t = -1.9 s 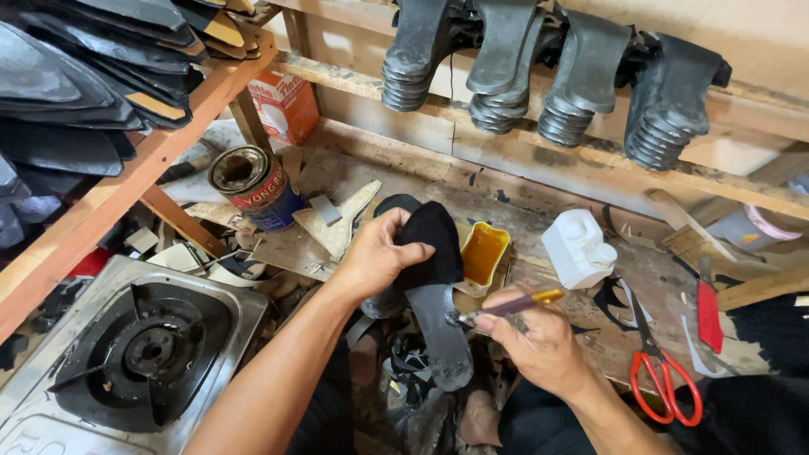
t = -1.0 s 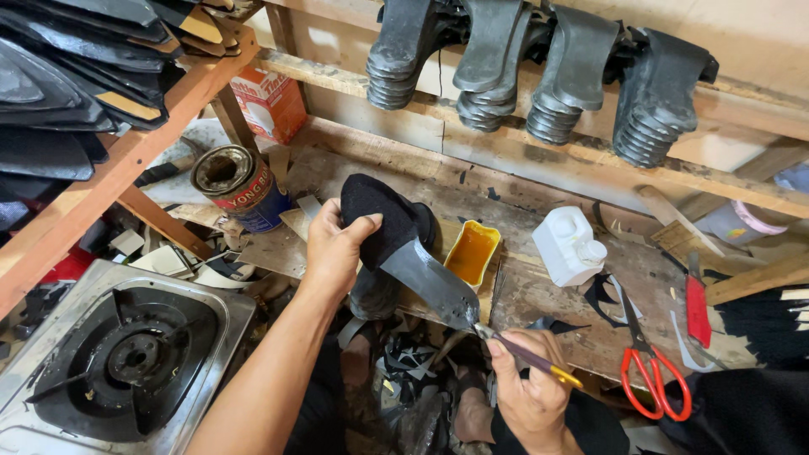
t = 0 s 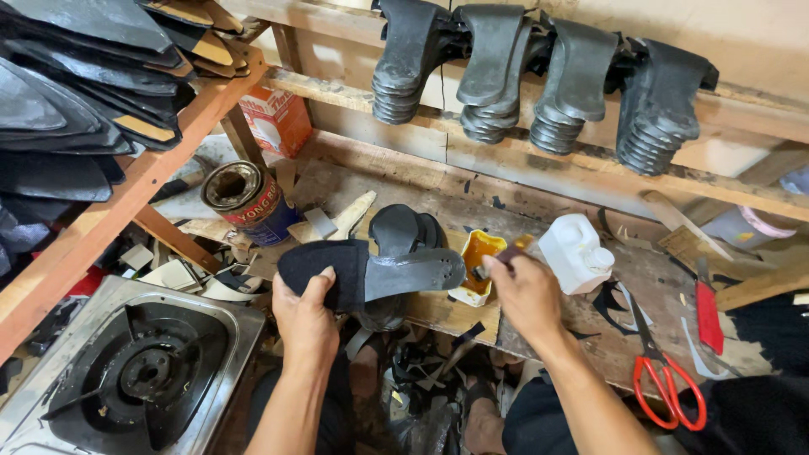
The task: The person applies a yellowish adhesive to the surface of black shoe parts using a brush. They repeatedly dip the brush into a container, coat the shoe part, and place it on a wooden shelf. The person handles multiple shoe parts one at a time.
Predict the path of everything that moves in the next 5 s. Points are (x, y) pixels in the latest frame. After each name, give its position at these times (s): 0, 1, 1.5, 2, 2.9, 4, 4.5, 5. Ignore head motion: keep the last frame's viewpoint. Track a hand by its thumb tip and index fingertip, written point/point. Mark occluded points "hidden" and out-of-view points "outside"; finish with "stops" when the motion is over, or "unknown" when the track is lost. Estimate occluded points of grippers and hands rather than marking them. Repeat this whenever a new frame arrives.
purple-handled glue brush: (503, 257) (499, 320) (450, 340) (604, 310) (507, 319) outside outside outside
black shoe sole: (369, 274) (407, 281) (417, 283) (412, 293) (441, 279) outside outside outside
left hand: (327, 272)/(310, 256) (370, 284)/(341, 263) (384, 287)/(364, 277) (376, 284)/(359, 269) (406, 251)/(403, 246) (412, 260)/(423, 261) (429, 273)/(435, 275) (386, 266)/(389, 252)
right hand: (486, 260)/(493, 267) (474, 306)/(482, 301) (431, 331)/(441, 321) (580, 308)/(583, 289) (515, 350)/(498, 333) outside outside (736, 201)/outside

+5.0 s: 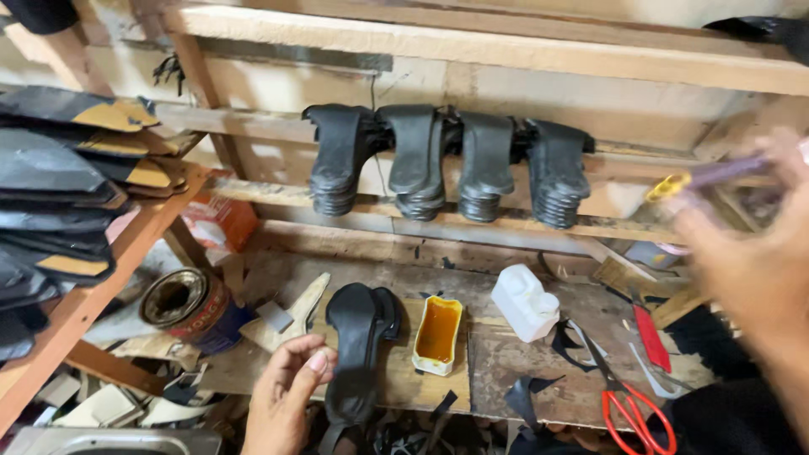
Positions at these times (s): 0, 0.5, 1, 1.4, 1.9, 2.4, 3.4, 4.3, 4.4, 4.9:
purple-handled glue brush: (727, 171) (524, 383) (429, 308) (407, 296) (391, 295) (386, 290) stops
white plastic jug: (525, 303) (525, 303) (545, 303) (516, 346) (501, 354) stops
stack of black soles: (556, 171) (556, 171) (556, 171) (556, 171) (556, 171) (641, 153) (650, 282) (648, 266) (648, 267) (656, 281)
left hand: (321, 357)/(325, 338) (501, 415)/(501, 424) (426, 336)/(434, 350) (406, 317)/(411, 328) (391, 315)/(398, 326) (388, 308)/(394, 319) stops
right hand: (656, 234)/(733, 185) outside/(521, 380) (565, 330)/(603, 284) (556, 372)/(593, 320) (636, 149)/(678, 137) (600, 132)/(591, 133) (637, 275)/(634, 270) (614, 296)/(633, 254) (612, 296)/(640, 252) (637, 306)/(675, 253)

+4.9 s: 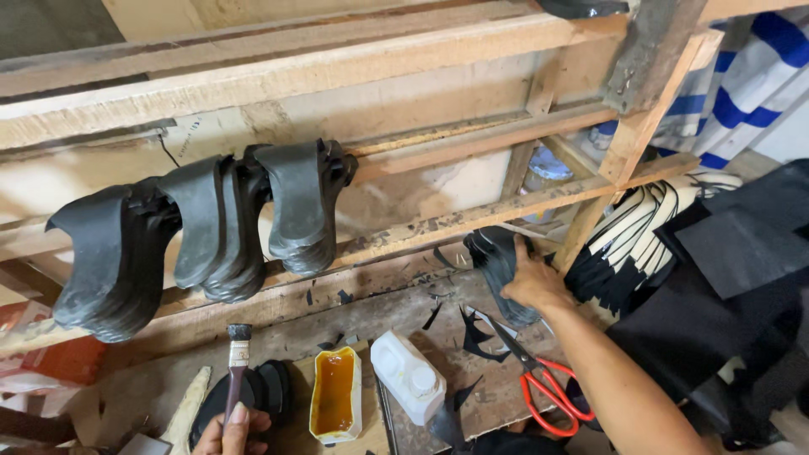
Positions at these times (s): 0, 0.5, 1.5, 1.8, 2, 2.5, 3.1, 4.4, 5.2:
purple-handled glue brush: (235, 382) (234, 384) (227, 389) (225, 388) (225, 387) (225, 392) (225, 390) (220, 396) (220, 400)
stack of black soles: (503, 269) (501, 271) (485, 295) stops
stack of black soles: (302, 206) (302, 206) (313, 210) (456, 300) (500, 392) (448, 293) (427, 283) (449, 297) (424, 311)
left hand: (239, 400)/(255, 408) (238, 401)/(253, 409) (230, 418)/(246, 419) (226, 419)/(243, 420) (226, 419)/(243, 422) (228, 422)/(244, 424) (227, 423)/(244, 424) (221, 428)/(240, 431) (222, 428)/(242, 433)
right hand: (503, 293)/(521, 230) (505, 302)/(516, 241) (281, 187)/(320, 165) (462, 309)/(442, 234) (499, 394)/(475, 315) (444, 286)/(444, 269) (425, 326)/(433, 263) (444, 316)/(464, 259) (166, 222)/(262, 172)

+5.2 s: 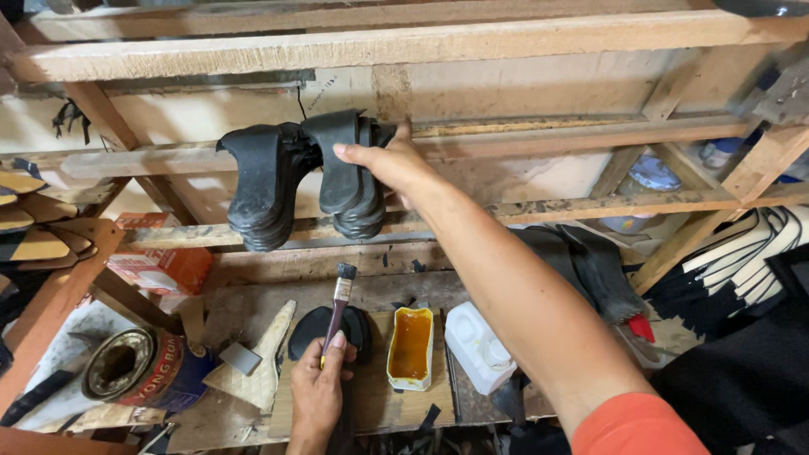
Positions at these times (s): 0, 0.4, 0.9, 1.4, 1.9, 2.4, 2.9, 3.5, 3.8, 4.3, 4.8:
stack of black soles: (349, 172) (389, 175) (556, 332) (487, 272) (481, 262) (492, 267) (494, 264) (502, 258) stops
stack of black soles: (263, 185) (263, 185) (263, 185) (263, 185) (263, 185) (263, 185) (263, 185) (259, 181) (275, 180) (532, 404) (530, 285)
right hand: (338, 151)/(406, 124) (390, 170)/(396, 147) (561, 330)/(557, 276) (487, 268)/(499, 247) (480, 273)/(487, 237) (490, 285)/(517, 231) (493, 276)/(517, 244) (227, 169)/(310, 122) (248, 170)/(301, 127) (586, 453)/(534, 311) (540, 284)/(543, 232)

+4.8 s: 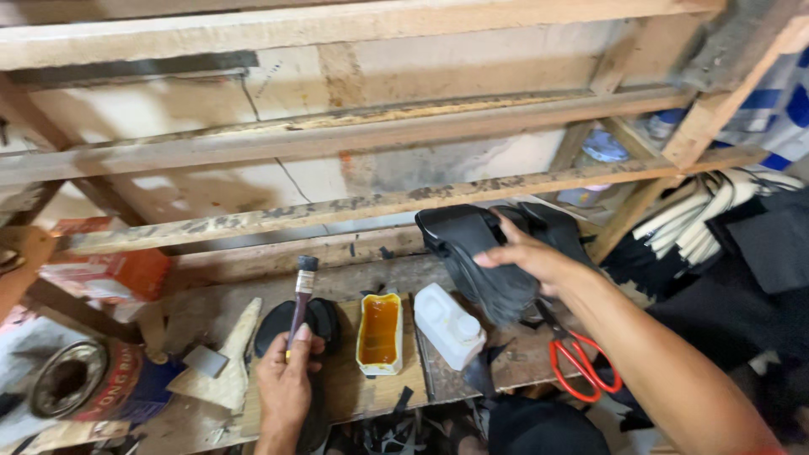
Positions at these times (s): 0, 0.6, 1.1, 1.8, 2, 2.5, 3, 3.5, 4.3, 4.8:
stack of black soles: (478, 263) (388, 238) (386, 248) (377, 243) stops
right hand: (483, 261)/(488, 214) (380, 243)/(391, 216) (378, 252)/(396, 209) (428, 242)/(432, 230) (439, 253)/(445, 222) (438, 262)/(434, 215) (434, 257)/(451, 207) (459, 247)/(463, 196) (346, 262)/(347, 236) (330, 256)/(336, 248)

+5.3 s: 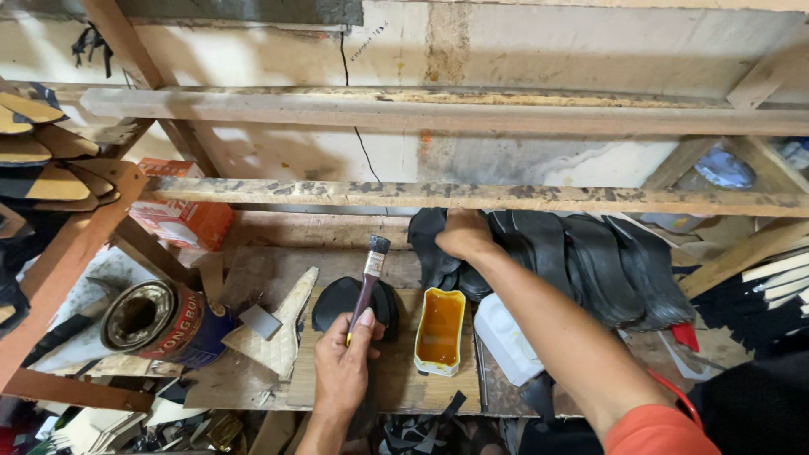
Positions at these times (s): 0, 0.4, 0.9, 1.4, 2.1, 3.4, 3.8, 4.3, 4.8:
purple-handled glue brush: (365, 291) (362, 291) (364, 290) (365, 292) (371, 290) (580, 391) (663, 364) (615, 361) (625, 397)
white plastic jug: (506, 341) (506, 341) (506, 341) (506, 341) (506, 341) (506, 341) (506, 341) (569, 353) (580, 362)
stack of black soles: (449, 253) (443, 248) (450, 229) (470, 251) (481, 251) stops
black shoe sole: (344, 315) (344, 315) (344, 315) (344, 315) (344, 315) (336, 341) (331, 383) (378, 383) (421, 378)
left hand: (366, 315)/(379, 326) (365, 315)/(377, 325) (364, 314)/(377, 326) (367, 314)/(379, 325) (372, 319)/(382, 333) (359, 357)/(318, 322) (336, 388)/(336, 408) (381, 397)/(390, 404) (433, 409)/(439, 394)
right hand: (445, 234)/(449, 222) (408, 249)/(418, 225) (451, 225)/(462, 216) (479, 246)/(500, 207) (392, 317)/(370, 294) (561, 406)/(550, 389) (619, 350)/(627, 333) (580, 383)/(623, 340) (593, 388)/(595, 365)

